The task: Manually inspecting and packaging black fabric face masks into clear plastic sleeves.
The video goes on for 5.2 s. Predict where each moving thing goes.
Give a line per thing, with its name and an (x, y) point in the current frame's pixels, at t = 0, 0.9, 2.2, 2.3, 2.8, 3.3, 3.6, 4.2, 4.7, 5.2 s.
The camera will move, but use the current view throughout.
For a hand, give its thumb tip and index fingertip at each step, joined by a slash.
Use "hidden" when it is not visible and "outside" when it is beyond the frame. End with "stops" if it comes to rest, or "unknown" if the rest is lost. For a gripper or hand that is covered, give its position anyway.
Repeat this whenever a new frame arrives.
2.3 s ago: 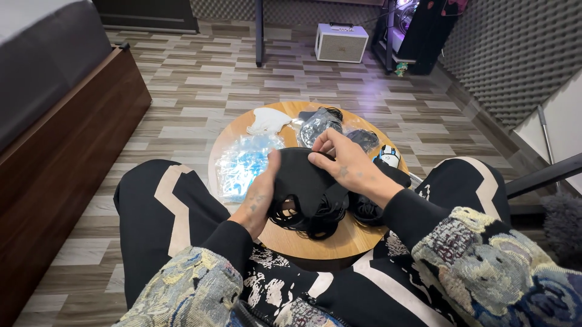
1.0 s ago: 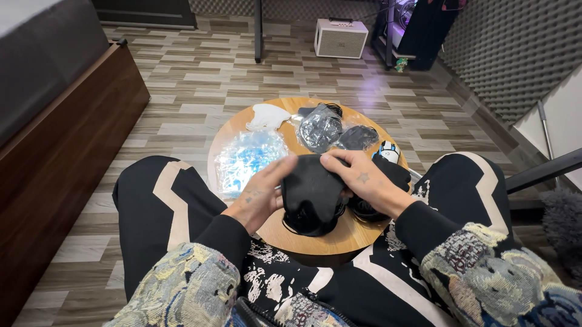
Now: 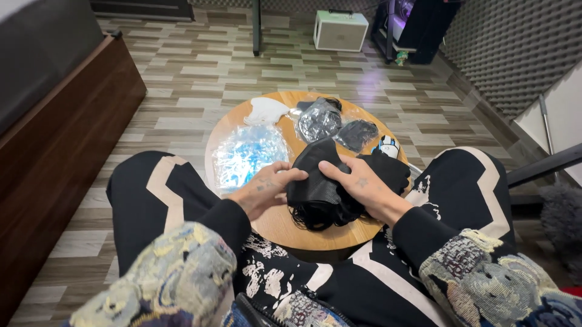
stack of black fabric masks: (320, 179) (325, 179) (325, 177) (326, 178) (329, 183) (330, 184) (336, 182) (347, 176) (365, 105) (353, 121)
clear plastic sleeve: hidden (249, 161) (276, 157) (278, 157) (287, 160) (288, 161) (289, 160) (289, 158) (307, 156) (317, 165)
left hand: (312, 172)/(303, 173) (228, 179)/(208, 183) (280, 139)/(277, 141) (281, 138)/(279, 140) (292, 140)/(284, 142) (293, 142)/(285, 144) (292, 142)/(284, 143) (290, 141)/(284, 139) (306, 144)/(300, 132) (325, 145)/(317, 132)
right hand: (317, 164)/(318, 171) (322, 168)/(322, 175) (327, 163)/(325, 160) (327, 165)/(324, 163) (331, 170)/(326, 168) (332, 172)/(328, 169) (336, 171)/(334, 171) (341, 162)/(340, 162) (361, 90)/(366, 89) (342, 116)/(343, 117)

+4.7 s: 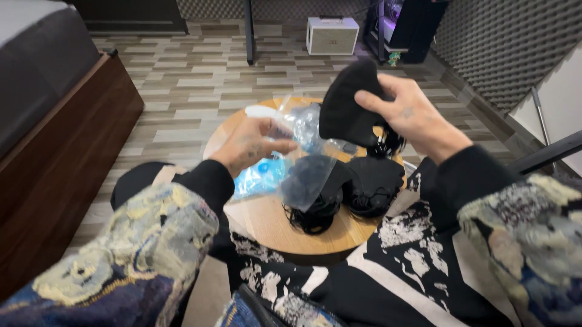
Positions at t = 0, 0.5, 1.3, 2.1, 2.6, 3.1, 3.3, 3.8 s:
stack of black fabric masks: (351, 107) (340, 123) (326, 172) (325, 152) (296, 140) (317, 159) (316, 152) (335, 149)
clear plastic sleeve: (298, 159) (308, 168) (324, 174) (331, 152) (299, 134) (316, 156) (318, 150) (333, 149)
left hand: (296, 148)/(291, 136) (315, 148)/(307, 135) (336, 139)/(326, 110) (327, 136)/(317, 146) (289, 129)/(282, 135) (303, 145)/(287, 151) (309, 139)/(287, 146) (271, 109)/(269, 123)
right hand: (346, 92)/(351, 91) (329, 119)/(331, 120) (335, 162)/(337, 166) (335, 137)/(337, 150) (380, 121)/(376, 124) (338, 158)/(341, 161) (340, 138)/(335, 147) (350, 141)/(351, 144)

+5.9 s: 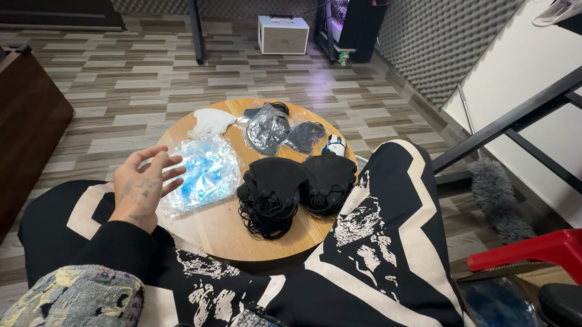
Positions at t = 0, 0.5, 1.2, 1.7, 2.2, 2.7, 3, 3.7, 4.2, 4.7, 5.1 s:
black fabric face mask: (276, 176) (276, 176) (276, 176) (276, 176) (273, 167) (286, 154) (248, 182) (220, 177) (222, 179) (218, 174) (235, 182)
black fabric face mask: hidden hidden hidden hidden hidden hidden hidden (280, 170) (284, 167) (304, 165) (251, 182)
left hand: (165, 153)/(166, 148) (168, 156)/(170, 150) (187, 158)/(189, 153) (227, 188)/(231, 184) (230, 187)/(233, 185) (237, 163)/(231, 160) (259, 169)/(258, 174) (227, 170)/(221, 170) (230, 173)/(225, 174) (215, 163)/(218, 167) (239, 174)/(240, 177)

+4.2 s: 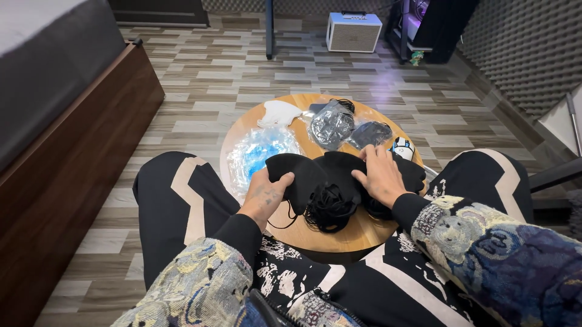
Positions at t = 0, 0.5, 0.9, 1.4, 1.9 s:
black fabric face mask: (295, 175) (291, 170) (305, 180) (308, 176) (320, 175)
black fabric face mask: (344, 170) (367, 171) (315, 181) (315, 178) (321, 176)
left hand: (296, 170)/(289, 169) (284, 158)/(284, 162) (304, 171)/(303, 174) (301, 145)/(302, 162) (287, 150)/(297, 146)
right hand: (354, 173)/(363, 160) (385, 159)/(384, 155) (325, 167)/(329, 167) (326, 165)/(330, 165) (336, 155)/(328, 161)

